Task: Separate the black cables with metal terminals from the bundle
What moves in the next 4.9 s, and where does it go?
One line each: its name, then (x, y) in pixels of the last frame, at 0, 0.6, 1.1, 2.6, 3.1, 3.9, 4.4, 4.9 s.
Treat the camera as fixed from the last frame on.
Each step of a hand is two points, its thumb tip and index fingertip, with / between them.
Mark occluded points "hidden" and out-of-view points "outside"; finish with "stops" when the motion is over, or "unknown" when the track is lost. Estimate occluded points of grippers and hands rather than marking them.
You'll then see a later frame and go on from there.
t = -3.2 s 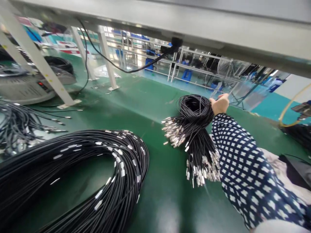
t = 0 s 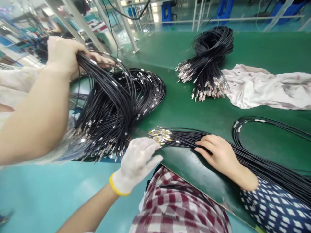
long bundle of black cables with yellow-marked terminals: (231, 154) (224, 149) (218, 145) (262, 166) (276, 159) (253, 156) (230, 146) (230, 146)
single black cable with metal terminal: hidden hidden hidden (243, 165) (243, 165) (243, 165) (229, 156) (216, 161)

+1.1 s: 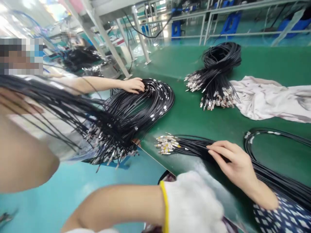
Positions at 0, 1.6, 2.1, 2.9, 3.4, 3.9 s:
long bundle of black cables with yellow-marked terminals: (231, 155) (281, 184) (298, 177) (270, 171) (243, 158) (243, 158)
single black cable with metal terminal: hidden (262, 178) (262, 178) (262, 178) (245, 167) (231, 172)
left hand: (217, 211)/(215, 203) (171, 149)/(167, 153) (185, 155)/(179, 159) (189, 158)/(183, 156) (177, 163)/(177, 160) (174, 164)/(176, 170)

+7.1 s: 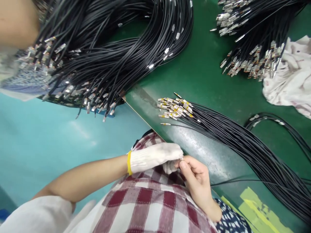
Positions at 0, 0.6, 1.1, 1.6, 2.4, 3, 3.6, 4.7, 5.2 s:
single black cable with metal terminal: (236, 181) (238, 180) (239, 174) stops
single black cable with metal terminal: (233, 152) (233, 152) (227, 143) (226, 147) (228, 156) (231, 158) (228, 154) stops
left hand: (190, 152)/(176, 164) (163, 143)/(158, 151) (161, 130)/(162, 136) (170, 133)/(165, 146) (174, 138)/(166, 152) (174, 138)/(166, 152) (166, 127)/(166, 134) (175, 135)/(177, 149) (179, 135)/(172, 154)
right hand: (180, 161)/(175, 171) (175, 154)/(172, 146) (184, 136)/(184, 139) (172, 142)/(172, 154) (172, 144)/(170, 157) (172, 145)/(169, 157) (185, 129)/(186, 130) (176, 141)/(176, 150) (176, 140)/(177, 150)

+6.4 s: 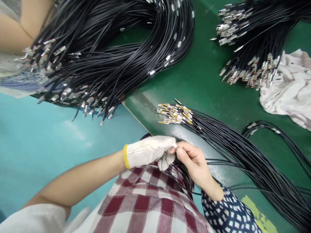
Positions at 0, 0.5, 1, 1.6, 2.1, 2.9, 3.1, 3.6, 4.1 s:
single black cable with metal terminal: (226, 161) (224, 159) (222, 158) (224, 157) (218, 159) (221, 162) (223, 163) (217, 165) (218, 167)
left hand: (177, 142)/(171, 155) (177, 140)/(171, 157) (179, 139)/(172, 155) (177, 145)/(172, 153) (167, 184)/(161, 191) (172, 184)/(168, 189) (177, 181)/(170, 185) (171, 188)/(167, 195) (173, 195)/(168, 201)
right hand: (176, 148)/(171, 156) (174, 147)/(172, 156) (174, 146)/(172, 156) (176, 150)/(174, 161) (172, 187)/(182, 200) (172, 184)/(179, 200) (176, 180)/(181, 198) (174, 187)/(176, 199) (173, 192)/(177, 208)

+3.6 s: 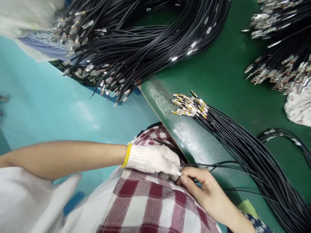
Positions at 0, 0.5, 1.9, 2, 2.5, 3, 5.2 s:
single black cable with metal terminal: (228, 162) (229, 164) (235, 168) (233, 168) (230, 172) (237, 175) (231, 164)
left hand: (178, 175)/(173, 180) (180, 181)/(174, 185) (201, 142)/(200, 155) (206, 136)/(210, 160) (201, 143)/(218, 165) (205, 144)/(215, 160) (198, 126)/(216, 160)
right hand: (179, 175)/(179, 186) (179, 179)/(180, 194) (177, 174)/(181, 191) (175, 174)/(177, 191) (171, 183)/(170, 200) (171, 177)/(170, 195) (174, 166)/(174, 184)

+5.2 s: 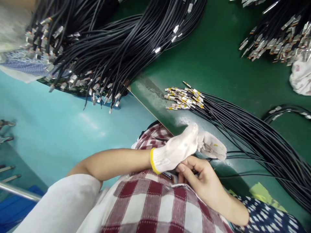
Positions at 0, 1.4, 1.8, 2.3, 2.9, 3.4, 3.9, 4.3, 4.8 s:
single black cable with metal terminal: (236, 152) (244, 153) (243, 152) (233, 152) (249, 149) (265, 152) hidden hidden hidden
single black cable with metal terminal: hidden hidden hidden hidden hidden hidden hidden (282, 165) (265, 153)
left hand: (195, 119)/(218, 151) (177, 141)/(178, 148) (177, 153)/(176, 160) (175, 181)/(165, 185) (180, 150)/(179, 157) (182, 128)/(185, 136) (170, 146)/(164, 152) (174, 134)/(172, 141) (179, 129)/(179, 138)
right hand: (177, 163)/(179, 180) (187, 150)/(182, 154) (186, 160)/(189, 174) (183, 181)/(185, 193) (191, 154)/(190, 169) (194, 138)/(188, 142) (201, 135)/(204, 130) (222, 130)/(226, 133) (195, 147)/(199, 140)

